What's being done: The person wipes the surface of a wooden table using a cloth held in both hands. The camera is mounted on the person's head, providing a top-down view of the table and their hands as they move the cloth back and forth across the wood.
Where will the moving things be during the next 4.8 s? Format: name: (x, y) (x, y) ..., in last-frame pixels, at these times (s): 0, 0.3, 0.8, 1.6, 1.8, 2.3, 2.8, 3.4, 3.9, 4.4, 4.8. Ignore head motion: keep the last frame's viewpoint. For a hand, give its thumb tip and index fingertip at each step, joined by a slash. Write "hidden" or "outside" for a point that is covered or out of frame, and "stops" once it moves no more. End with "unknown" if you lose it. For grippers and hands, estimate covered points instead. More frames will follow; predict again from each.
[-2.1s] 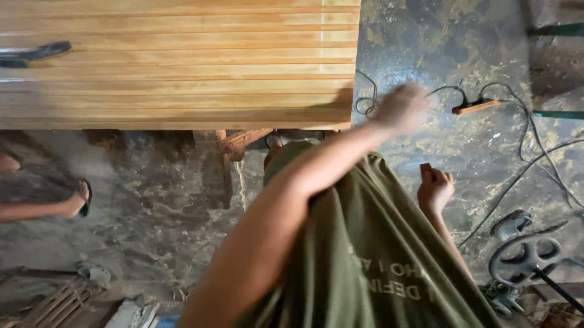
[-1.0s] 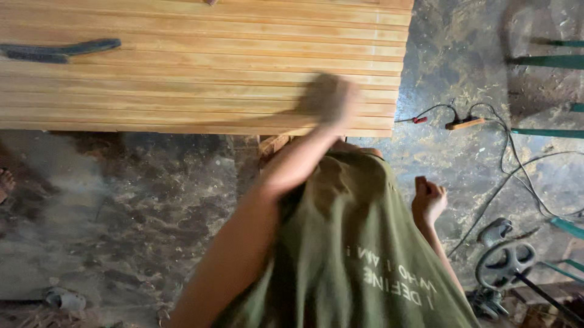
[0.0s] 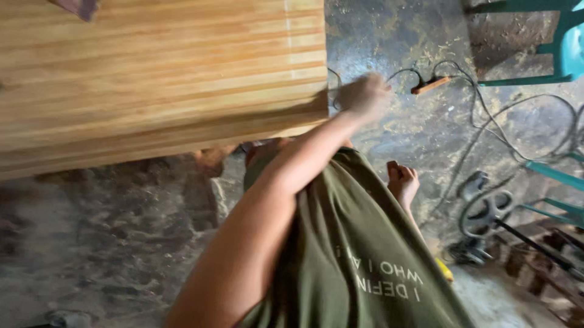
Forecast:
crumpled stained cloth: (372, 86) (401, 77) (26, 98) (91, 129) (107, 130) (319, 98) (25, 132) (222, 85) (107, 37) (275, 85) (146, 103)
small folded sandpaper piece: (392, 169) (409, 173) (377, 146) (368, 174) (361, 162) (376, 182) (357, 159) (375, 187) (360, 193) (366, 170) (381, 146)
left hand: (391, 87)/(388, 80) (424, 84)/(413, 89) (41, 92)/(16, 83) (122, 155)/(116, 149) (151, 150)/(148, 144) (330, 123)/(332, 113) (68, 133)/(40, 124) (228, 105)/(228, 105) (145, 44)/(146, 41) (287, 105)/(291, 103) (191, 112)/(188, 106)
right hand: (396, 169)/(399, 167) (409, 166)/(410, 175) (380, 148)/(383, 145) (369, 173)/(370, 177) (364, 165)/(366, 162) (372, 177)/(376, 179) (356, 155)/(360, 160) (374, 182)/(379, 183) (360, 186)/(366, 187) (365, 164)/(370, 165) (382, 145)/(385, 148)

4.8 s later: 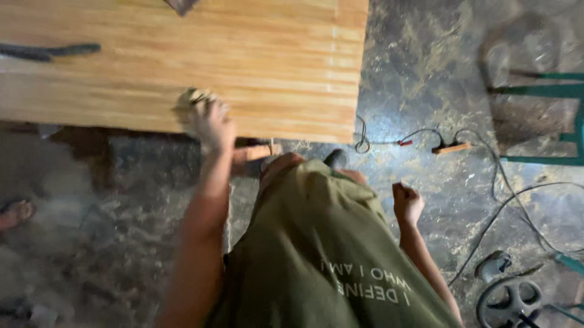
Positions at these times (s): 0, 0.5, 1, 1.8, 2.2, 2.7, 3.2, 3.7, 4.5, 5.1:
crumpled stained cloth: (199, 98) (415, 189) (266, 83) (411, 154) (292, 93) (278, 136) (294, 126) (306, 117) (300, 124) (301, 125)
small folded sandpaper piece: (398, 190) (427, 197) (421, 212) (416, 171) (398, 138) (358, 115) (350, 89) (338, 77) (325, 81) (350, 86)
left hand: (232, 114)/(231, 109) (415, 203)/(419, 198) (274, 95)/(275, 85) (404, 154)/(409, 157) (295, 99)/(294, 97) (290, 146)/(276, 135) (308, 136)/(296, 128) (322, 129)/(309, 123) (317, 129)/(300, 123) (320, 128)/(302, 124)
right hand: (399, 188)/(401, 192) (426, 190)/(424, 195) (424, 208)/(424, 208) (420, 171)/(420, 172) (398, 142)/(396, 143) (365, 120)/(365, 117) (360, 95)/(353, 81) (365, 86)/(349, 77) (337, 82)/(328, 81) (353, 88)/(349, 87)

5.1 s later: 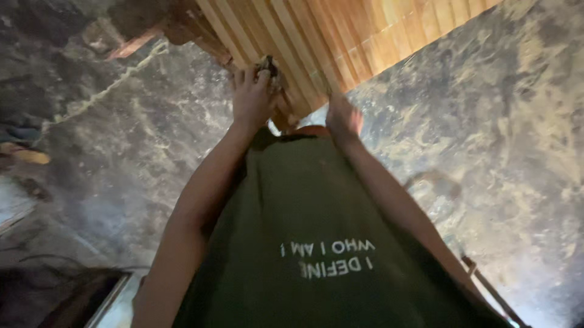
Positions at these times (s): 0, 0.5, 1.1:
small folded sandpaper piece: (332, 92) (343, 96) (329, 61)
right hand: (332, 95)/(331, 92) (340, 97)/(336, 84) (333, 88)/(328, 73)

